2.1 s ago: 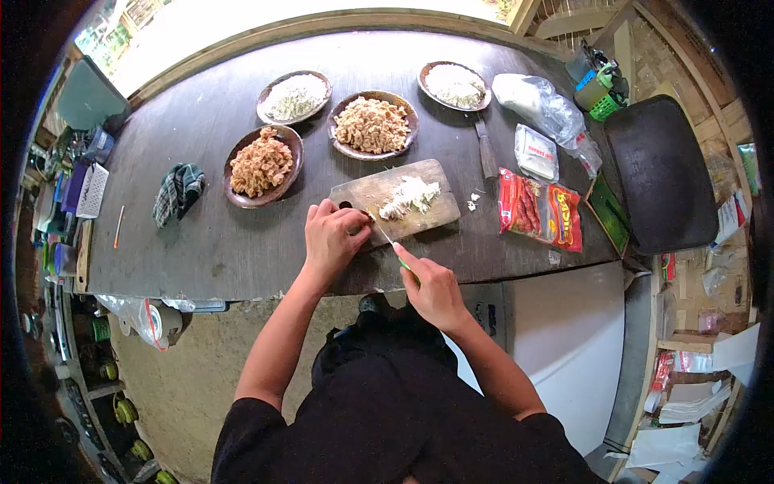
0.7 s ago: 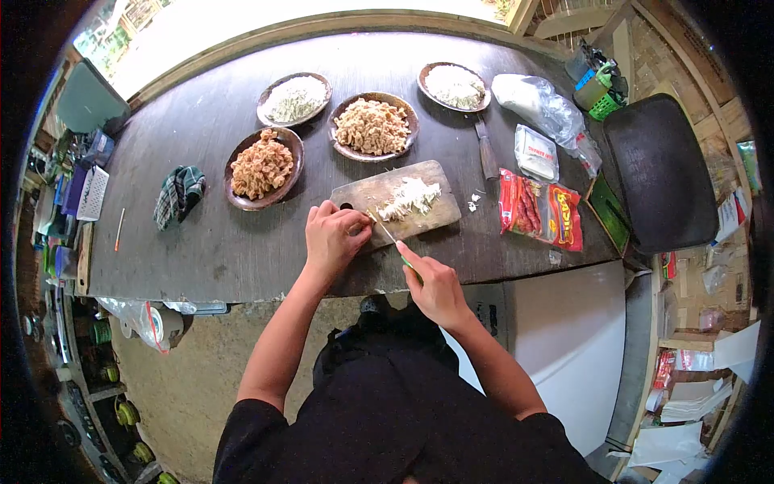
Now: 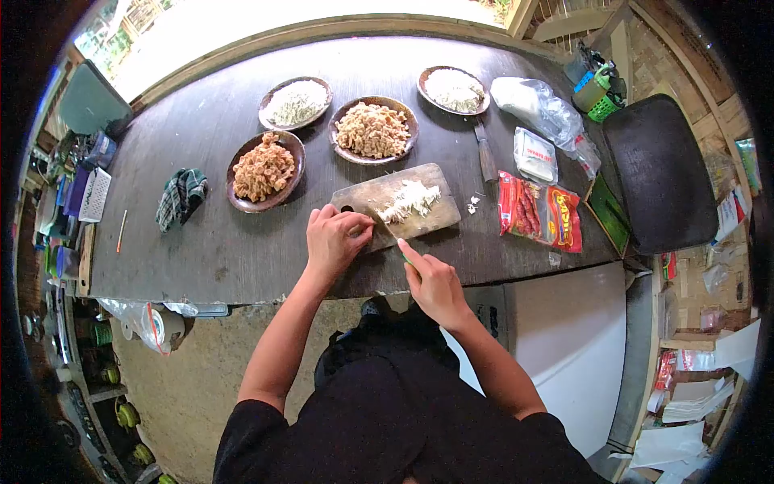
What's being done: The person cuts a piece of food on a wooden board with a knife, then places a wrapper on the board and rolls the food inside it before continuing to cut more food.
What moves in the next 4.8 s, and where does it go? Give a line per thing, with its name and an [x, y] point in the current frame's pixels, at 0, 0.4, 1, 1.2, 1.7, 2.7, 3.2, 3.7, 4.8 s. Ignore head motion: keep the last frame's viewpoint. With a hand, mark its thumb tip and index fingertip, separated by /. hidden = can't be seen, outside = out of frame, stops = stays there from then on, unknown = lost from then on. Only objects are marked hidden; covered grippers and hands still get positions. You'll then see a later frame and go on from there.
right hand: [409, 268]/[401, 239] [403, 271]/[394, 243] [406, 276]/[397, 247] [402, 270]/[393, 242] [404, 275]/[397, 246] [398, 268]/[389, 240] [402, 272]/[395, 243] [403, 264]/[396, 236] [409, 284]/[400, 256]

